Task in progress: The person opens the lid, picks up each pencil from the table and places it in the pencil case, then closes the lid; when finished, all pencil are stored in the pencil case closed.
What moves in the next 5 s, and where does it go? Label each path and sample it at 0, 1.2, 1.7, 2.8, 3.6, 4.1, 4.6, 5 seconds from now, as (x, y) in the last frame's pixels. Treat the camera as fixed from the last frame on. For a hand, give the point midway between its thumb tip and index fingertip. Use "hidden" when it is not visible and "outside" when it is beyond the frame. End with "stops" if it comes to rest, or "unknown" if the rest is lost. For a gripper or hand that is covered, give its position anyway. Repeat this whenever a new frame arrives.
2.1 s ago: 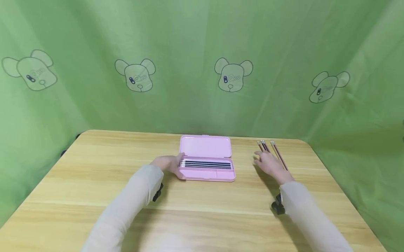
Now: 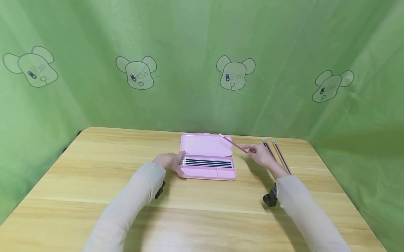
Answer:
red pencil: (238, 146) (206, 156) (206, 157) (207, 157) hidden hidden hidden hidden
dark blue pencil: (271, 153) (271, 153) (271, 153) (271, 153) (271, 153) (271, 153) (272, 163) (265, 166)
right hand: (255, 150) (222, 156) (221, 156) (237, 153) (269, 155) (274, 158) (275, 161) (275, 163)

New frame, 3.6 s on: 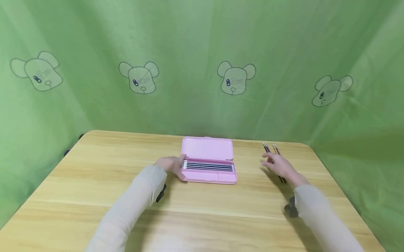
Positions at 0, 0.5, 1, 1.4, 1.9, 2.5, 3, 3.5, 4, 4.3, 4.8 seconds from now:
dark blue pencil: (268, 152) (268, 152) (274, 164) (266, 167) (262, 166) (260, 167) (251, 160) (230, 163) (209, 165) (207, 168) (206, 167)
right hand: (270, 159) (275, 162) (276, 165) (276, 167) (272, 168) (271, 169) (262, 160) (246, 164) (230, 166) (224, 166) (222, 167)

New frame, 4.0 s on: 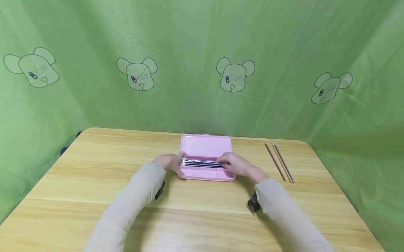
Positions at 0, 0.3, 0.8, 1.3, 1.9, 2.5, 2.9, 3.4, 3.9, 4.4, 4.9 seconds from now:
red pencil: (275, 161) (275, 161) (275, 161) (275, 161) (275, 161) (275, 161) (275, 161) (275, 161) (275, 162) (271, 163) (265, 161)
right hand: (229, 163) (223, 164) (220, 164) (220, 165) (224, 163) (248, 159) (263, 158) (278, 156) (281, 157) (277, 163) (272, 160)

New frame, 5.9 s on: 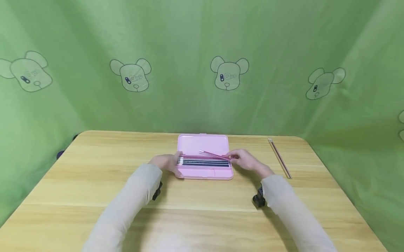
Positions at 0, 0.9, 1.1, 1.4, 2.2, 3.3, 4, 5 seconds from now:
red pencil: (220, 156) (203, 161) (202, 162) (202, 163) (203, 165) hidden hidden hidden
pale yellow pencil: (279, 159) (279, 159) (279, 159) (279, 159) (279, 159) (276, 157) (273, 158) (257, 153)
right hand: (237, 158) (218, 162) (218, 161) (217, 162) (228, 158) (281, 156) (284, 159) (270, 156)

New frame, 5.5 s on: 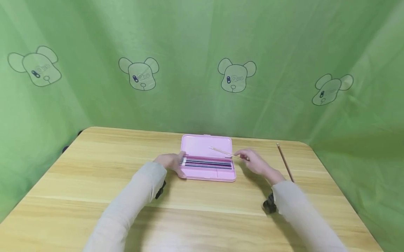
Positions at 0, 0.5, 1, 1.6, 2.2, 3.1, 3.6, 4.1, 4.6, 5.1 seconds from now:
pale yellow pencil: (230, 155) (207, 161) stops
red pencil: (286, 163) (286, 163) (286, 163) (286, 163) (286, 163) (286, 163) (289, 163) (284, 164) (266, 151) (238, 155)
right hand: (248, 157) (226, 162) (220, 162) (223, 160) (241, 154) (285, 156) (293, 164) (290, 166) (276, 155) (251, 158)

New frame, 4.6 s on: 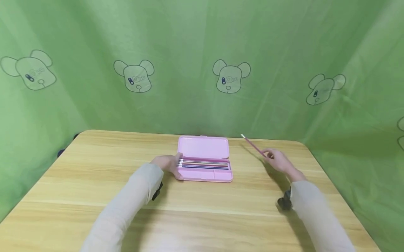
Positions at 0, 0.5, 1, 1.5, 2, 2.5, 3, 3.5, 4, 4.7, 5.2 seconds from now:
pink pencil case: (204, 159) (204, 159) (204, 159) (204, 159) (204, 159) (204, 159) (204, 160) (204, 159) (205, 159) (205, 168) (204, 168)
red pencil: (259, 151) (233, 155) (206, 159) (204, 161) (203, 162) (204, 162) (204, 163) (204, 163) (204, 163) hidden hidden
right hand: (272, 155) (247, 157) (226, 161) (218, 160) (217, 161) (218, 162) (230, 154) (239, 148) (241, 143) (242, 158) (240, 164)

